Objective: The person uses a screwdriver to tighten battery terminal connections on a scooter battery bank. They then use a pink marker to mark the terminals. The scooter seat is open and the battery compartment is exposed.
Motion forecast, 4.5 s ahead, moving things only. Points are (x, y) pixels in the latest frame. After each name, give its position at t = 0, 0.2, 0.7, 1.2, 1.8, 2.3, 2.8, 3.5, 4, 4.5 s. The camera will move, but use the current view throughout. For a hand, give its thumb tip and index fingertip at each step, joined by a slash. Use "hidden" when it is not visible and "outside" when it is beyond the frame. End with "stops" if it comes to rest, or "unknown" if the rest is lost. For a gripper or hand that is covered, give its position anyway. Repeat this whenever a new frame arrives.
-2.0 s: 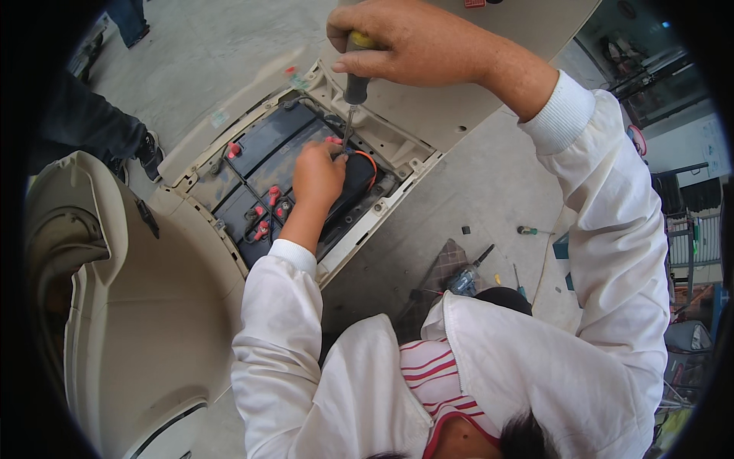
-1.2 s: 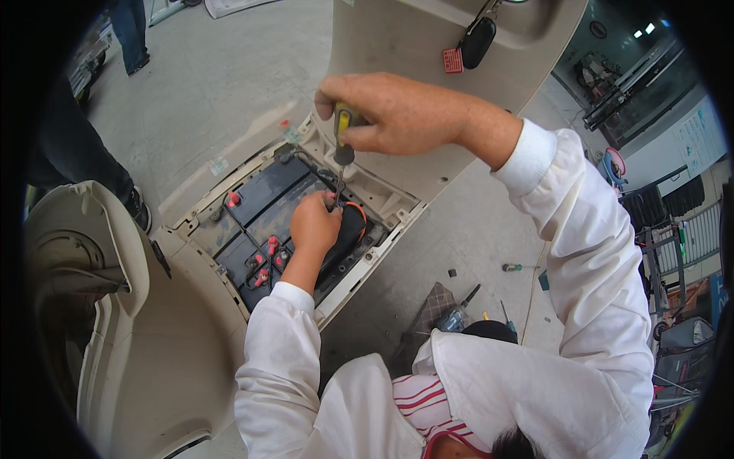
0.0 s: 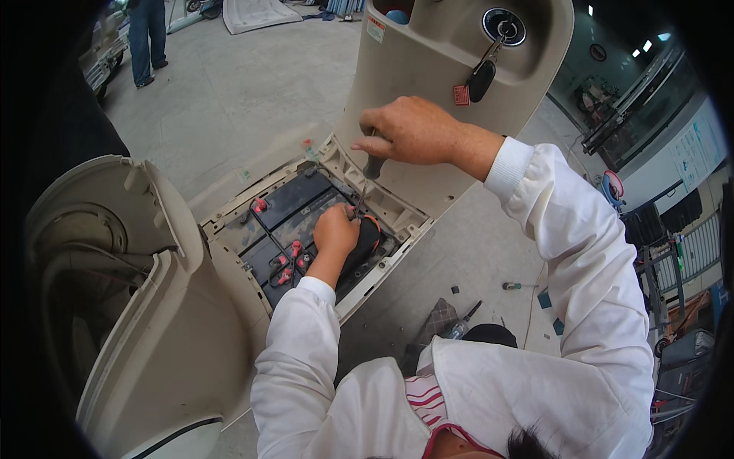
yellow and black screwdriver: (372, 172) (371, 167) (367, 165) (395, 163) (399, 164) (361, 170) (351, 167) (334, 172) (352, 170) (370, 168)
left hand: (358, 223)/(350, 215) (356, 224)/(347, 216) (358, 223)/(349, 217) (359, 222)/(353, 216) (360, 223)/(353, 216) (355, 224)/(346, 218) (351, 231)/(345, 221) (347, 230)/(340, 221) (349, 228)/(341, 222) (341, 231)/(342, 212)
right hand: (361, 149)/(379, 138) (360, 148)/(370, 134) (370, 141)/(376, 127) (391, 141)/(388, 127) (376, 138)/(383, 126) (372, 144)/(382, 132) (369, 147)/(377, 135) (353, 111)/(347, 142) (326, 119)/(328, 138) (433, 121)/(417, 138)

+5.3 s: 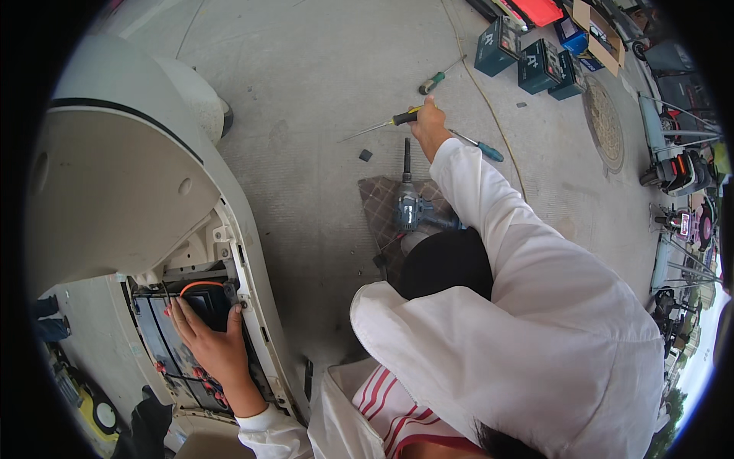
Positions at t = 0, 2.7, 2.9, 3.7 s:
yellow and black screwdriver: (396, 120) hidden (331, 92) (331, 92)

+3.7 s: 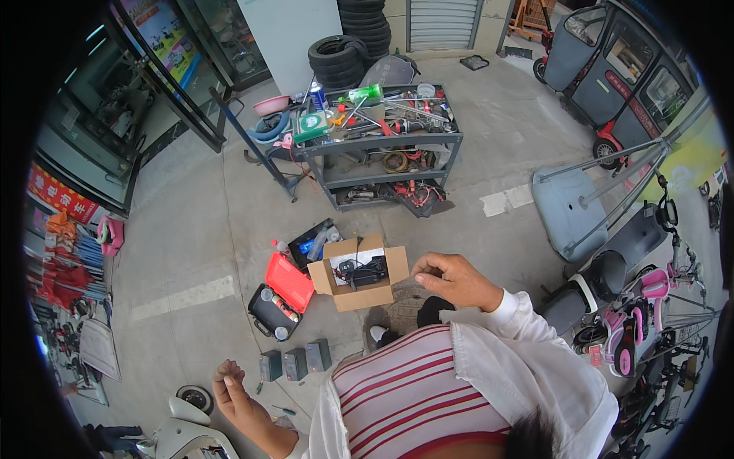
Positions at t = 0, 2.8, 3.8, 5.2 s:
right hand: (420, 282)/(419, 277) outside outside outside

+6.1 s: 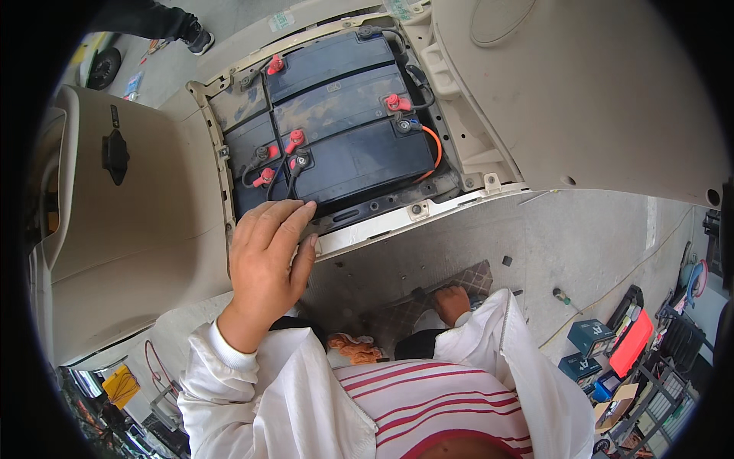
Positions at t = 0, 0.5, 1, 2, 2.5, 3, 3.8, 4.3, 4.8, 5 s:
pink-handled marking tool: (493, 325) (487, 277) (387, 163) (375, 196) (367, 205) (372, 202) (386, 188) (382, 197) (397, 184) (390, 188)
left hand: (303, 237)/(308, 211) (321, 246)/(315, 207) (330, 270)/(326, 219) (328, 278)/(329, 226) stops
right hand: (438, 303)/(440, 300) (481, 251)/(474, 232) (350, 168)/(350, 161) (348, 181)/(349, 177) (345, 187)/(343, 182) (348, 180)/(347, 179) (356, 176)/(357, 171) (353, 181)/(357, 180) (358, 179)/(364, 175) (360, 178)/(365, 177)

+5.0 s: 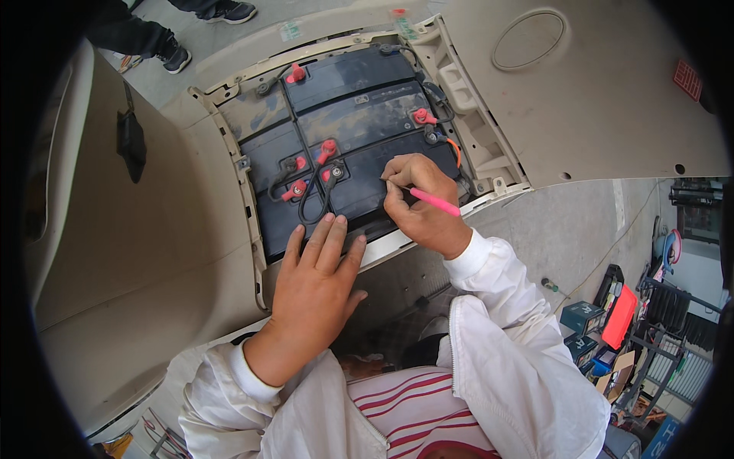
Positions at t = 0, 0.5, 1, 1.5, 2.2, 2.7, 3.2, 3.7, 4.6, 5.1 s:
pink-handled marking tool: (423, 196) (430, 189) (427, 190) (434, 191) (442, 186) (444, 186) (354, 318) (366, 329) (410, 275) (412, 265)
left hand: (355, 295)/(365, 240) (357, 295)/(367, 240) (358, 295)/(367, 240) (355, 297)/(363, 243) (352, 300)/(362, 247) (352, 299)/(364, 247) (391, 326)/(397, 292) (405, 332)/(415, 280) (350, 309)/(344, 249) (341, 313)/(342, 255)
right hand: (391, 189)/(401, 186) (397, 182)/(404, 178) (396, 183)/(403, 178) (403, 183)/(411, 182) (405, 182)/(416, 179) (410, 186)/(419, 181) (365, 337)/(352, 324) (371, 335)/(369, 311) (412, 273)/(403, 256) (422, 263)/(414, 242)

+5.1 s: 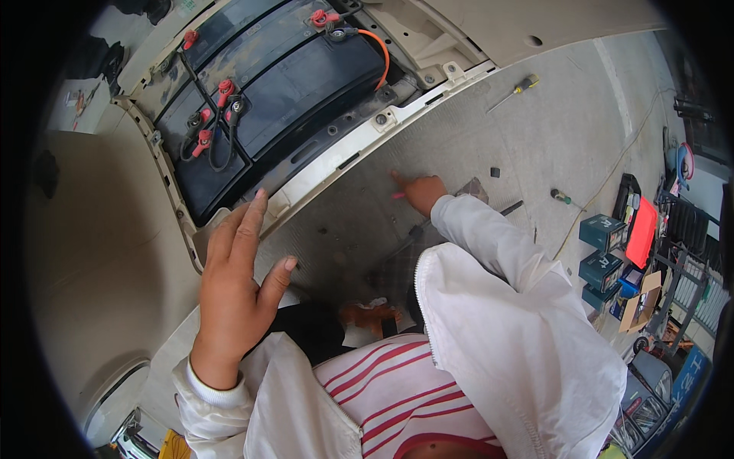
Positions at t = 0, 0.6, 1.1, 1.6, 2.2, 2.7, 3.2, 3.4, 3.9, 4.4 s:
pink-handled marking tool: (399, 195) (411, 87) (324, 142) (322, 151) (426, 75) (346, 171) (323, 182) (319, 190) (376, 77) (377, 71)
left hand: (284, 261)/(263, 193) (279, 257)/(256, 195) (283, 254)/(261, 195) (292, 257)/(273, 197) (297, 284)/(284, 229) stops
right hand: (410, 190)/(397, 170) (424, 33)/(359, 98) (324, 132)/(281, 96) (342, 136)/(293, 89) (386, 57)/(382, 44) (322, 165)/(302, 144) (303, 176)/(287, 142) (304, 188)/(280, 146) (319, 77)/(316, 65) (340, 71)/(343, 68)

